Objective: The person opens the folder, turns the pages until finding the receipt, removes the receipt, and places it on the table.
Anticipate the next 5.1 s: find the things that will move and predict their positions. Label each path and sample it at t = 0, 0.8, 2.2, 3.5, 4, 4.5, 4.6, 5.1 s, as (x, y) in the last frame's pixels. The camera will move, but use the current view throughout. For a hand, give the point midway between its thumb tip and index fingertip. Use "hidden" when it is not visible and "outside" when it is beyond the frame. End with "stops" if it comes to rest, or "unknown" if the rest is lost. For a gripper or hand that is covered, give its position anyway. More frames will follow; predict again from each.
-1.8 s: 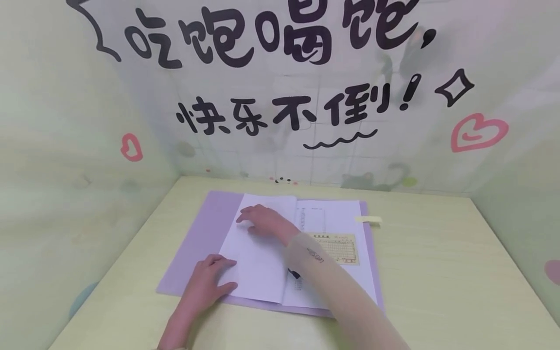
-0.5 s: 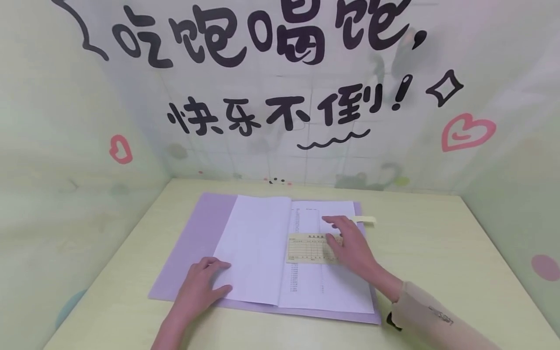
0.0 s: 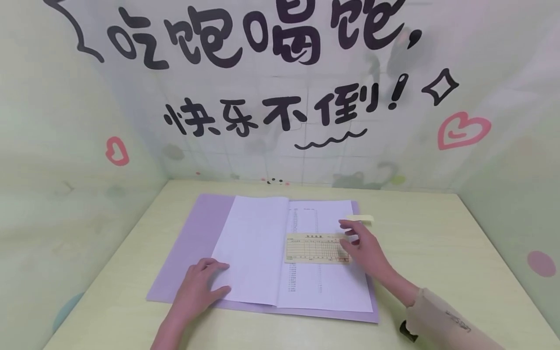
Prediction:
yellow paper receipt: (317, 248) (317, 248) (318, 247) (321, 248) (330, 244) (342, 240) (345, 240) (363, 235)
right hand: (332, 231) (335, 238) (337, 241) (340, 237) (349, 232) (362, 228) (365, 228) (384, 225)

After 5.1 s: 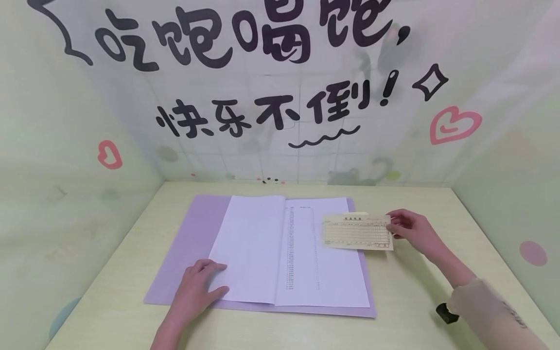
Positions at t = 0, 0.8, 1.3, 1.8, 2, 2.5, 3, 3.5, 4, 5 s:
yellow paper receipt: (357, 231) (403, 225) (415, 230) (410, 238) (407, 239) (403, 240) (401, 241) stops
right hand: (379, 221) (430, 219) (441, 223) (432, 231) (429, 231) (420, 231) stops

